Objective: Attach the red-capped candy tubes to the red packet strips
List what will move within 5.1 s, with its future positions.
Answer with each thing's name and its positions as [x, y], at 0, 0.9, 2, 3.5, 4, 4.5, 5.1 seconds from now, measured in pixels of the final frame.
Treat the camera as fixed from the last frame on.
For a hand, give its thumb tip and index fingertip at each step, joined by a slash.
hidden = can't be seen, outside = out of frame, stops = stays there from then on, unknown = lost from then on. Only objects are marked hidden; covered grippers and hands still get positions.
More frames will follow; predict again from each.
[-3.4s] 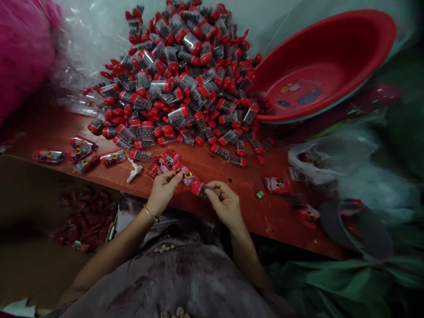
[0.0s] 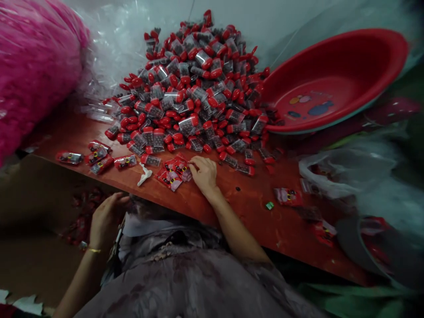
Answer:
red-capped candy tube: [246, 169] [246, 169] [245, 176] [217, 195] [214, 189] [205, 187] [205, 182]
red printed packet: [184, 170] [195, 171] [205, 178] [201, 184] [202, 181] [193, 174] [199, 177]
left hand: [119, 197]/[124, 195] [194, 173]/[195, 172] [209, 175]/[202, 178] [213, 186]/[205, 183] [212, 183]/[205, 186] [208, 180]/[206, 181] [207, 187]/[209, 192]
right hand: [191, 164]/[189, 165] [211, 185]/[204, 181] [237, 174]/[242, 170] [224, 195]/[220, 193] [218, 191]/[214, 191] [205, 193]/[203, 192] [208, 188]/[204, 191]

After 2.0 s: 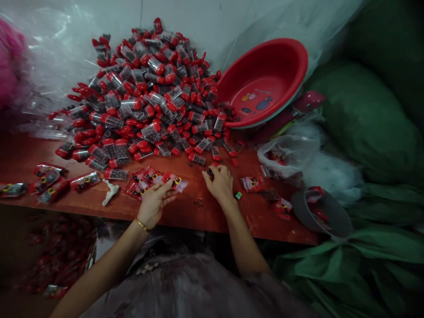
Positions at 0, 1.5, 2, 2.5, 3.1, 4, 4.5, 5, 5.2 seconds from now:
red-capped candy tube: [211, 173] [182, 200] [178, 194] [168, 194] [167, 190] [96, 203] hidden hidden hidden
red printed packet: [175, 183] [171, 190] [172, 186] [163, 182] [169, 183] [97, 201] hidden hidden hidden
left hand: [174, 180]/[169, 184] [176, 192]/[172, 189] [177, 188]/[173, 192] [172, 186]/[173, 187] [171, 193]/[177, 197] [110, 207]/[120, 208] unknown
right hand: [205, 173]/[209, 168] [190, 198]/[189, 196] [186, 195]/[183, 195] [173, 199]/[172, 198] [175, 194]/[173, 197] [177, 174]/[178, 168] [196, 171]/[197, 171] [278, 190]/[279, 190] [249, 179]/[249, 178]

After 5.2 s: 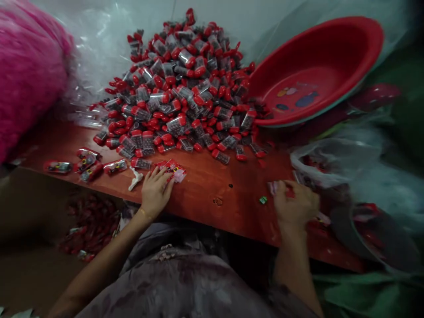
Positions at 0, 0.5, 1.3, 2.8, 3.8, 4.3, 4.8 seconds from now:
red-capped candy tube: [221, 156] [221, 156] [221, 156] [208, 185] [193, 182] [184, 181] [99, 190]
red printed packet: [176, 172] [178, 174] [178, 169] [183, 172] [181, 174] [172, 175] [94, 190]
left hand: [174, 181]/[175, 174] [176, 169]/[177, 167] [176, 166]/[178, 167] [182, 167]/[180, 171] [192, 173]/[190, 175] [183, 174]/[185, 175] [105, 189]/[110, 185]
right hand: [281, 183]/[280, 183] [194, 171]/[193, 164] [183, 171]/[185, 158] [209, 194]/[210, 179] [192, 188]/[193, 175] [189, 184]/[188, 185] [187, 150]/[191, 141]

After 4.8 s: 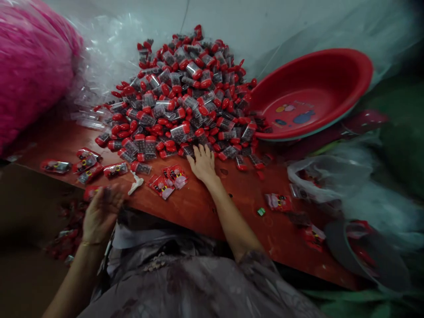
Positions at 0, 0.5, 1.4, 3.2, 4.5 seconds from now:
red-capped candy tube: hidden [200, 171] [200, 171] [208, 195] [216, 195]
red printed packet: [178, 177] [178, 177] [180, 176] [187, 197] [185, 191]
left hand: [103, 192]/[109, 188] [181, 180]/[180, 172] unknown
right hand: [188, 157]/[193, 148] [204, 182]/[209, 168] [187, 177]/[185, 184] [203, 200]/[203, 184] [214, 199]/[216, 195]

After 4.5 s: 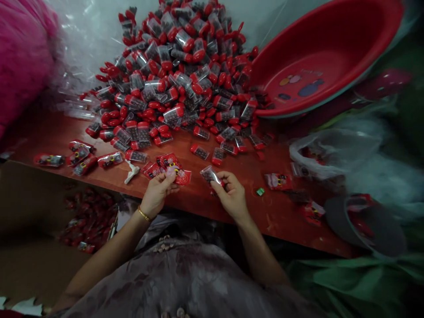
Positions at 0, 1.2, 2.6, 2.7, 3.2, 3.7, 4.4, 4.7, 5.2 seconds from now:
red-capped candy tube: [213, 178] [193, 187] hidden hidden hidden hidden hidden hidden hidden
red-capped candy tube: [200, 152] [200, 152] [200, 161] [200, 161] [197, 161] [197, 161] [197, 160] [200, 173] [189, 184]
red printed packet: hidden hidden [169, 165] [169, 165] [165, 164] [179, 170] [170, 169] [170, 167] [175, 171]
left hand: [179, 174]/[176, 176] [184, 175]/[179, 170] [122, 186]/[120, 175] [145, 178]/[144, 167] [165, 165]/[164, 159] [180, 169]/[179, 169] [170, 157]/[170, 162] [169, 157]/[171, 162] [175, 162]/[173, 167]
right hand: [211, 181]/[213, 178] [193, 191]/[194, 187] [189, 168]/[188, 158] [178, 168]/[177, 158] [174, 168]/[169, 161] [183, 172]/[181, 180] [199, 165]/[202, 158] [199, 179]/[200, 174] [194, 183]/[192, 180]

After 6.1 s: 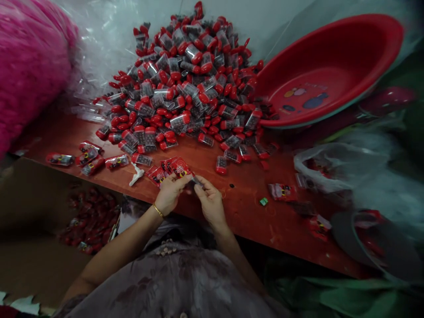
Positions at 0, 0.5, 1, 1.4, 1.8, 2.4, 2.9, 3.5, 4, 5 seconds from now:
red-capped candy tube: [194, 181] [167, 182] hidden hidden hidden hidden hidden hidden hidden hidden
red printed packet: [182, 171] [161, 177] hidden hidden hidden hidden hidden hidden hidden hidden
red-capped candy tube: [221, 164] [221, 164] [199, 166] [197, 163] [197, 163] [197, 163] [199, 173] [198, 190] [196, 194] [196, 194]
red printed packet: hidden hidden [170, 169] [172, 165] [177, 162] [176, 171] [178, 171] [182, 177] stops
left hand: [194, 175]/[190, 176] [166, 179]/[167, 182] [105, 189]/[108, 185] [172, 171]/[169, 165] [172, 160]/[174, 161] [177, 165]/[171, 172] [176, 165]/[174, 171] [183, 170]/[179, 175] [184, 171]/[180, 181] [183, 172]/[179, 181]
right hand: [194, 186]/[193, 178] [196, 176]/[201, 169] [177, 173]/[175, 165] [179, 174]/[174, 171] [183, 170]/[185, 160] [193, 171]/[185, 165] [203, 174]/[198, 167] [202, 194]/[199, 197] [200, 198]/[199, 202] [200, 199]/[199, 203]

